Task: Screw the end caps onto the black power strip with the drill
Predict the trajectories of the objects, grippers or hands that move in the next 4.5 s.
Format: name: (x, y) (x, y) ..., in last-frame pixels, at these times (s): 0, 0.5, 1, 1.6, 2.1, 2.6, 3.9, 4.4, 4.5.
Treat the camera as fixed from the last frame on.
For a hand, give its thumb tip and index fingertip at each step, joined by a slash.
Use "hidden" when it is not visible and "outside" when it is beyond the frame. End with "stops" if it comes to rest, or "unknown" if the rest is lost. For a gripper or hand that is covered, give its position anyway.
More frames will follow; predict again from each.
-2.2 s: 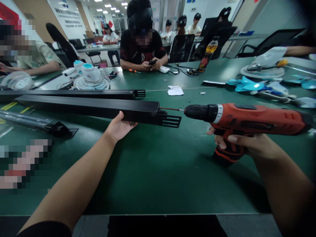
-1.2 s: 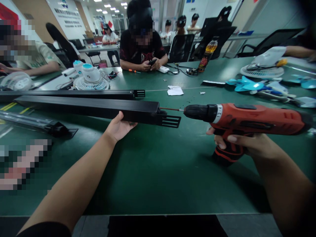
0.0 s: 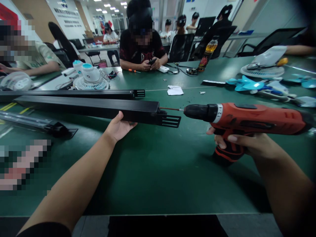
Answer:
right hand: (220, 135)/(208, 132) (220, 135)/(208, 132) (221, 136)/(208, 131) (222, 135)/(208, 131) (223, 136)/(208, 131) (222, 135)/(208, 132) (237, 145)/(216, 126) (227, 144)/(214, 132) (226, 144)/(213, 133)

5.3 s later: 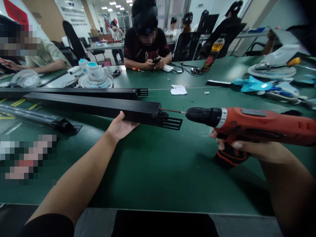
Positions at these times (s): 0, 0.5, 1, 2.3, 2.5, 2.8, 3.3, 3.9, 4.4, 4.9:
right hand: (225, 142)/(210, 134) (226, 141)/(214, 130) (229, 141)/(211, 132) (229, 140)/(211, 133) (230, 140)/(211, 134) stops

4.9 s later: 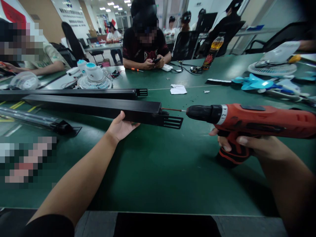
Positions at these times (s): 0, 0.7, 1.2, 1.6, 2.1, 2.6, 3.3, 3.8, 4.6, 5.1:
right hand: (233, 137)/(211, 133) (231, 136)/(211, 132) (231, 137)/(211, 133) (230, 137)/(211, 132) (229, 139)/(213, 131) (230, 139)/(214, 132) (225, 139)/(216, 124) (225, 139)/(216, 128) (227, 140)/(215, 132) (226, 140)/(214, 131)

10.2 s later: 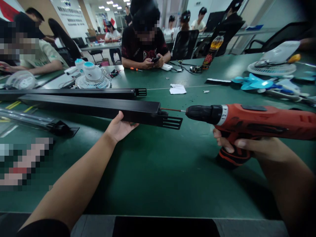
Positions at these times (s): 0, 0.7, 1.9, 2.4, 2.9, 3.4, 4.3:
right hand: (227, 140)/(215, 133) (227, 138)/(217, 133) (228, 139)/(218, 133) (227, 140)/(217, 133) (228, 139)/(216, 134) (228, 141)/(215, 134) (237, 144)/(216, 132)

